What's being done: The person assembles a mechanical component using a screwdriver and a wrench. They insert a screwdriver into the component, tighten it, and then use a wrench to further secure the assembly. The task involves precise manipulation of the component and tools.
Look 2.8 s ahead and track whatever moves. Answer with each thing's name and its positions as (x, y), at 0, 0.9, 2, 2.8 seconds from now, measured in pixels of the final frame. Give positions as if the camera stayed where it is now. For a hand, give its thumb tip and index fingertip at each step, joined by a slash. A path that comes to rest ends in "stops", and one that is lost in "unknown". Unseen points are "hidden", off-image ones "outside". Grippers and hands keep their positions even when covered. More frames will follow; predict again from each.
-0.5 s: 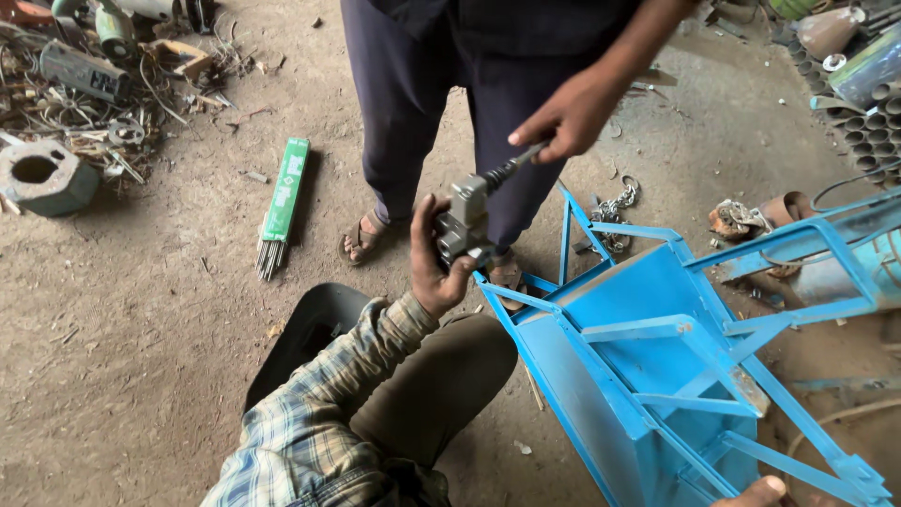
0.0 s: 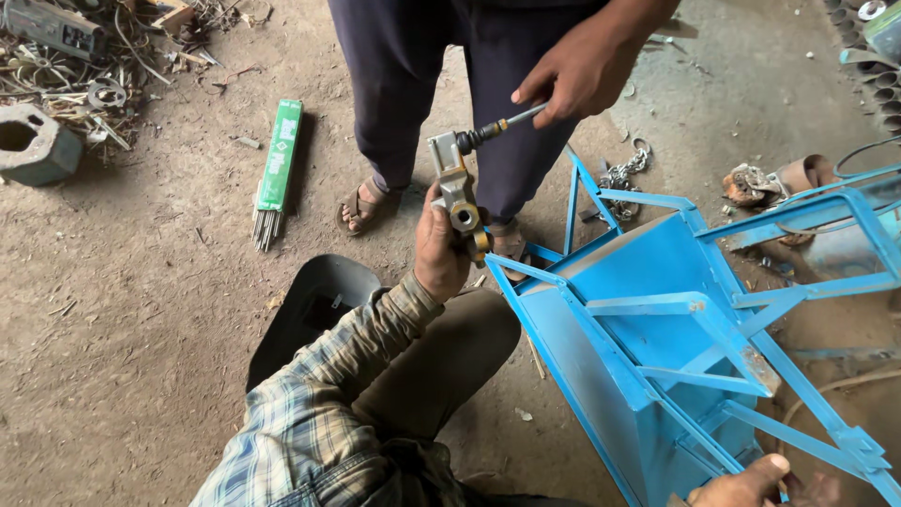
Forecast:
metal hydraulic valve with lever: (459, 194) (477, 191) (448, 256) (525, 149)
left hand: (435, 205)/(459, 173) (440, 201)/(486, 198) (430, 242)/(456, 238) (477, 151)/(522, 146)
right hand: (771, 466)/(804, 479) (778, 467)/(830, 481) (777, 434)/(828, 437) (773, 439)/(817, 433)

